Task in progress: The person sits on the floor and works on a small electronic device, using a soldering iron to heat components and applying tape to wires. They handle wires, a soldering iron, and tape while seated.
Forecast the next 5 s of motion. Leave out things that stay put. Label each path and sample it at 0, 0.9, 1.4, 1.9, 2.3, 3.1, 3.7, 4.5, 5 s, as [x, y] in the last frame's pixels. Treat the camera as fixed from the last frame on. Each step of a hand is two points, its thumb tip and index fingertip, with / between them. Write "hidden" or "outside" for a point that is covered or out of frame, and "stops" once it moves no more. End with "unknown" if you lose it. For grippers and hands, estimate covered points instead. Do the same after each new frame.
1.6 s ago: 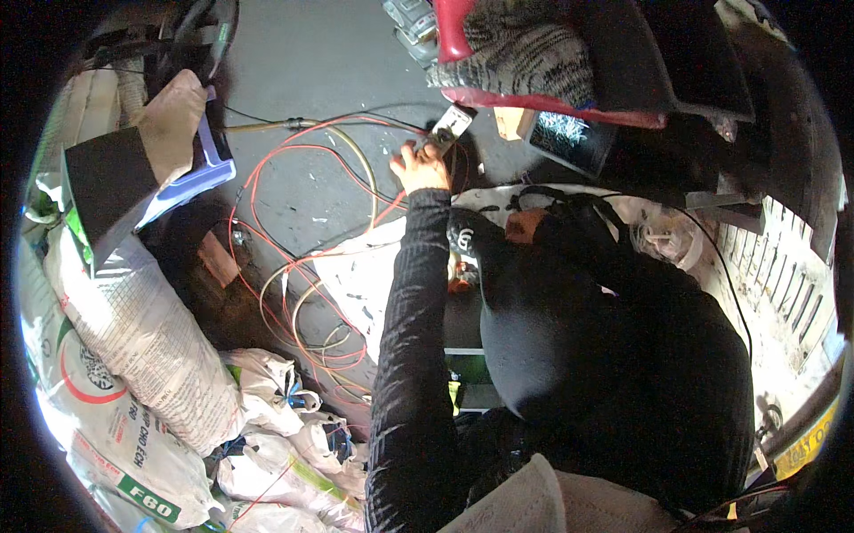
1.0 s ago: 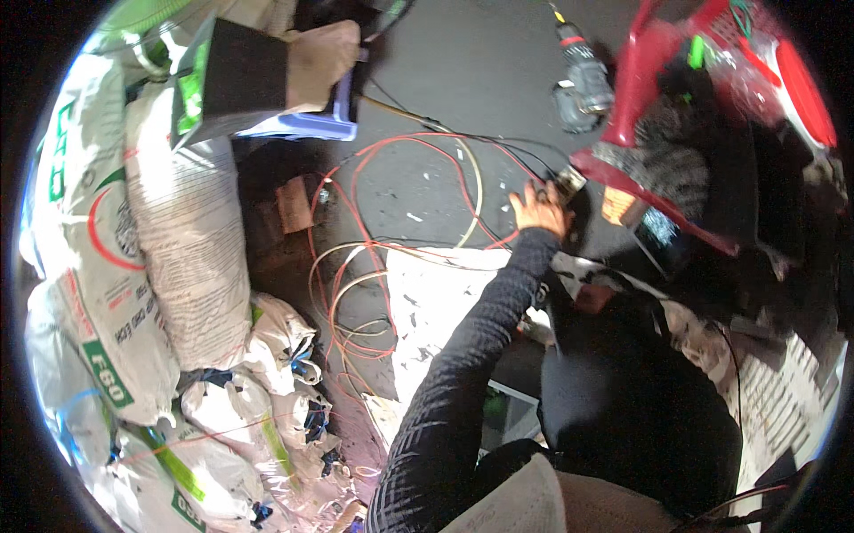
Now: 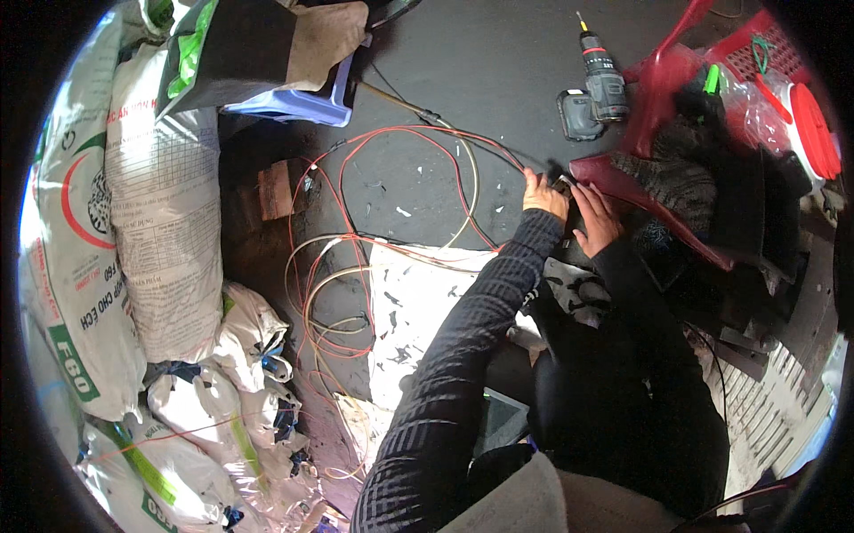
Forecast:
small white power strip: [564, 185] [537, 209] [553, 204] stops
black power cord with plug: [514, 151] [477, 199] [429, 218] [444, 230] [464, 216] [469, 185] [472, 191] [488, 191] [445, 141]
long red wire: [367, 203] [367, 203] [370, 196] [371, 197] [370, 201] [388, 194] [389, 195] [376, 201] [376, 201]
long beige cable: [474, 173] [474, 173] [474, 173] [475, 154] [471, 155] [467, 147] [477, 152] [462, 133] [447, 150]
blue plastic stool: [304, 97] [304, 97] [304, 97] [304, 97] [304, 97] [308, 103] [296, 123] [303, 154] [303, 176]
left hand: [561, 205]/[553, 196] [529, 248]/[523, 242] [480, 280]/[473, 271] [437, 296]/[449, 291] [439, 260]/[451, 256] [246, 114]/[268, 117] [225, 116]/[240, 103] [223, 152]/[241, 138] [213, 180]/[229, 166]
right hand: [576, 232]/[574, 188] [546, 194]/[539, 182] [475, 158]/[477, 150] [466, 153]/[475, 136] [458, 160]/[466, 153] [460, 166]/[463, 166] [470, 165]/[474, 165] [452, 134]/[463, 120] [436, 137]/[450, 131]

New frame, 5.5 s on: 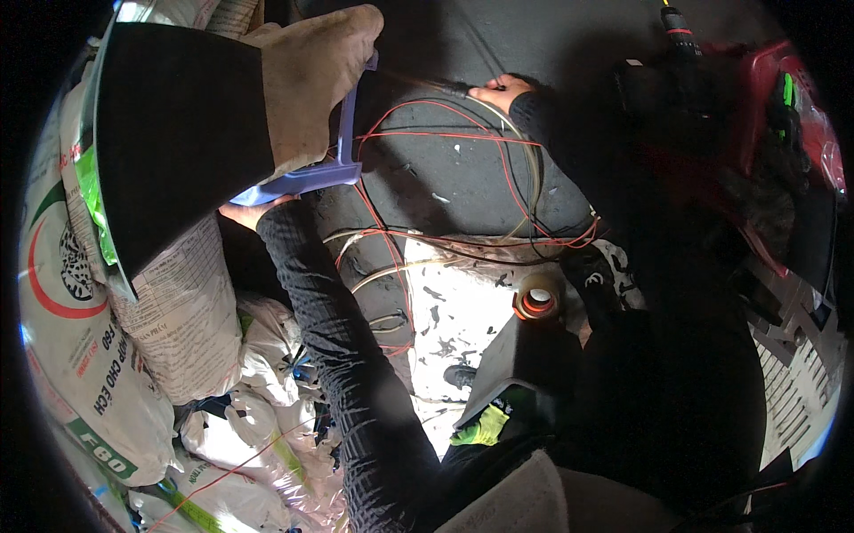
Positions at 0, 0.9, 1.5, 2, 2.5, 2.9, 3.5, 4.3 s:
black power cord with plug: [514, 127] [610, 92] [612, 79] [737, 110] [508, 524] [523, 484] [486, 373] [560, 376]
long beige cable: [504, 113] [602, 86] [604, 78] [560, 119] stops
blue plastic stool: [314, 167] [296, 114] [299, 106] [285, 113] stops
left hand: [214, 192]/[227, 168] [209, 135]/[226, 110] [218, 127]/[239, 110] [272, 158]/[293, 147] [513, 504]/[484, 486] [510, 479]/[494, 461] [473, 454]/[454, 437] [521, 458]/[514, 476]
right hand: [478, 97]/[492, 92] [598, 84]/[601, 84] [603, 63]/[602, 62] [764, 64]/[683, 29] unknown

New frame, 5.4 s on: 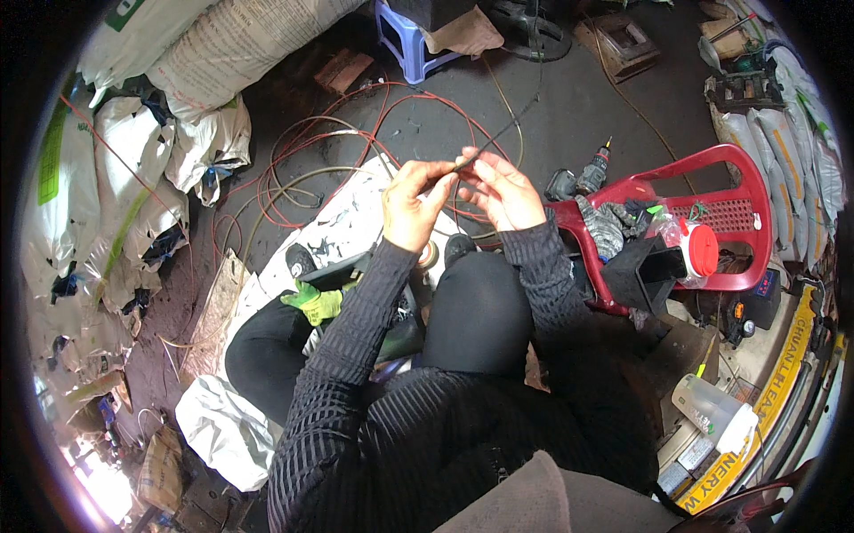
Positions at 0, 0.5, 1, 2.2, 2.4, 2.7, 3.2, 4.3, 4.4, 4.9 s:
black power cord with plug: [483, 148] [498, 190] [507, 228] [542, 195] [541, 203] [511, 201] [489, 188] [531, 233] [538, 236] [558, 278]
orange tape dispenser: [427, 255] [427, 255] [427, 255] [419, 245] [440, 256] [414, 212] [438, 201] [442, 213] [446, 213] [472, 246]
roll of clear packing tape: [428, 255] [428, 255] [428, 255] hidden hidden hidden hidden hidden hidden [470, 256]
left hand: [454, 182]/[450, 165] [348, 289]/[344, 282] [389, 319]/[381, 314] [439, 267]/[431, 254] [446, 261]/[436, 245] [411, 230]/[416, 212] [421, 226]/[423, 198] [424, 227]/[425, 210] [425, 228]/[425, 213] [449, 255]/[453, 229]
right hand: [487, 162]/[472, 153] [542, 136]/[525, 121] [544, 187]/[536, 163] [550, 194]/[545, 172] [550, 194]/[544, 174] [518, 201]/[510, 171] [502, 201]/[489, 176] [559, 227]/[539, 216] [570, 232]/[551, 221] [567, 240]/[543, 210]

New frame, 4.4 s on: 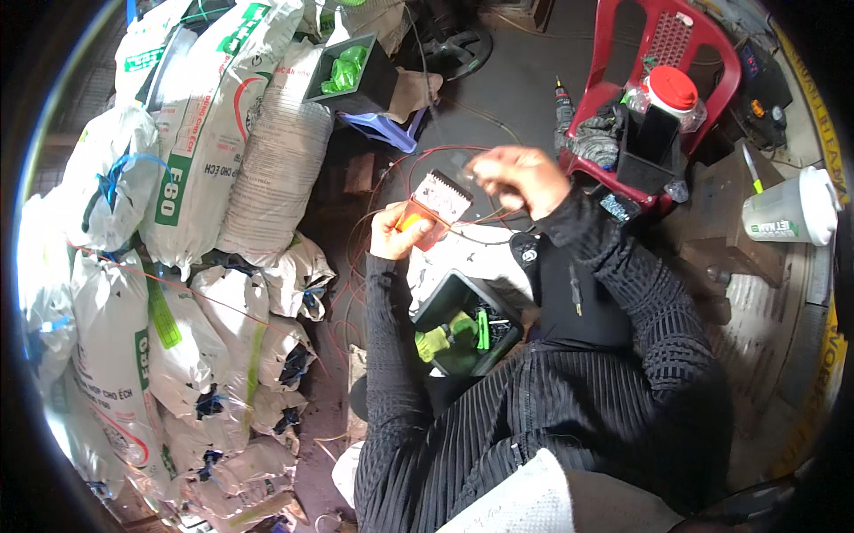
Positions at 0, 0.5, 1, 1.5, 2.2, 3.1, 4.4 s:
black power cord with plug: [467, 179] [525, 196] [500, 169] [486, 176] [489, 186] [566, 266] [529, 235]
orange tape dispenser: [431, 209] [458, 218] [467, 232] [492, 249] [475, 256] [457, 318] [486, 320]
roll of clear packing tape: hidden [470, 230] [486, 244] [513, 251] [502, 247] [516, 219] [487, 279]
left hand: [425, 226]/[424, 218] [450, 233]/[446, 217] [434, 233]/[435, 220] [486, 266]/[464, 220] [462, 270]/[443, 237] [442, 323]/[434, 307] [491, 246]/[488, 237]
right hand: [481, 160]/[471, 164] [495, 167]/[481, 163] [484, 180]/[481, 184] [490, 192]/[491, 192] [491, 218]/[491, 213] [541, 169]/[534, 176] [502, 208]/[500, 214]

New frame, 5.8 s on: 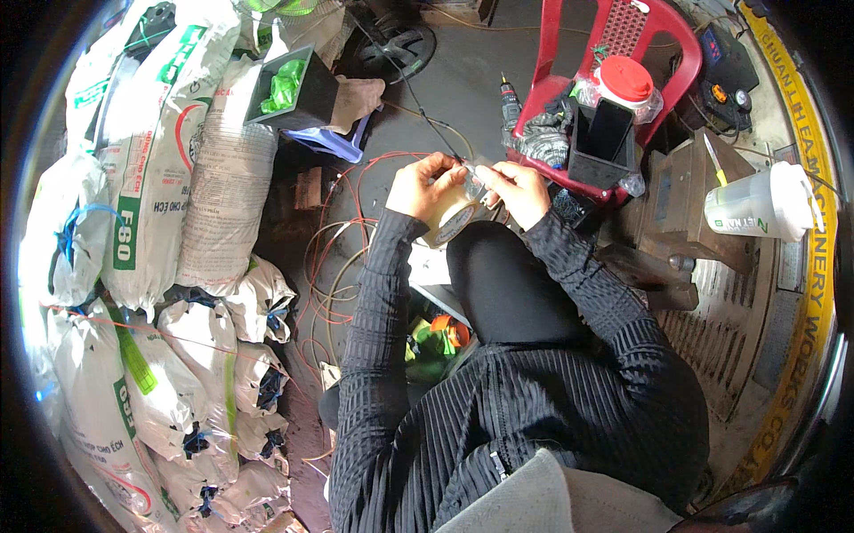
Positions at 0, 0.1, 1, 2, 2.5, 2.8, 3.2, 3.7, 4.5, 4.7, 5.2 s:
black power cord with plug: [467, 169] [473, 170] [458, 183] [494, 205] [470, 170] [461, 176] [458, 197] [495, 180] [470, 176] [465, 182] [474, 177]
roll of clear packing tape: [451, 216] [454, 210] [487, 170] [459, 179] [445, 208] [473, 180] [455, 206] [470, 171] [449, 208] [449, 207] [452, 215]
left hand: [463, 176]/[456, 174] [463, 176]/[456, 175] [467, 189]/[454, 152] [454, 216]/[436, 143] [451, 244]/[426, 219] [441, 184]/[429, 167] [488, 182]/[486, 152] [469, 173]/[460, 130] [434, 198]/[437, 179] [449, 196]/[451, 178] [462, 203]/[468, 188]
right hand: [483, 174]/[480, 180] [483, 167]/[480, 178] [481, 194]/[480, 189] [494, 186]/[484, 193] [478, 181]/[481, 171] [475, 186]/[475, 180] [468, 207]/[468, 196] [494, 188]/[489, 188] [480, 185]/[474, 187] [474, 191]/[470, 194] [489, 180]/[482, 183]

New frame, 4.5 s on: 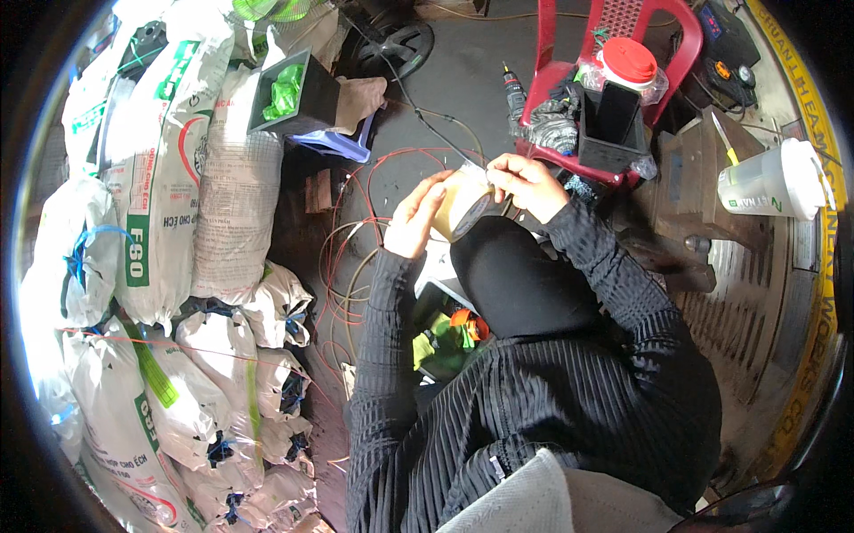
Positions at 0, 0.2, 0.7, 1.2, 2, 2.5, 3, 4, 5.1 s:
black power cord with plug: [480, 169] [476, 176] [484, 170] [489, 164] [496, 174] [492, 172] [482, 189] [481, 164] [487, 165]
roll of clear packing tape: [462, 203] [461, 202] [466, 210] [466, 203] [483, 189] [487, 172] [493, 156] [462, 202] [481, 189]
left hand: [446, 193]/[447, 173] [461, 190]/[461, 172] [475, 197]/[479, 181] [473, 179]/[479, 183] [485, 172]/[489, 165] [484, 170]/[478, 152] [495, 140]/[465, 120] [453, 240]/[448, 198] [448, 165]/[441, 135]
right hand: [492, 177]/[485, 180] [485, 184]/[482, 187] [500, 172]/[493, 175] [504, 166]/[496, 171] [504, 176]/[502, 186] [506, 179]/[501, 181] [494, 195]/[492, 191] [489, 173]/[488, 177] [491, 177]/[494, 174]

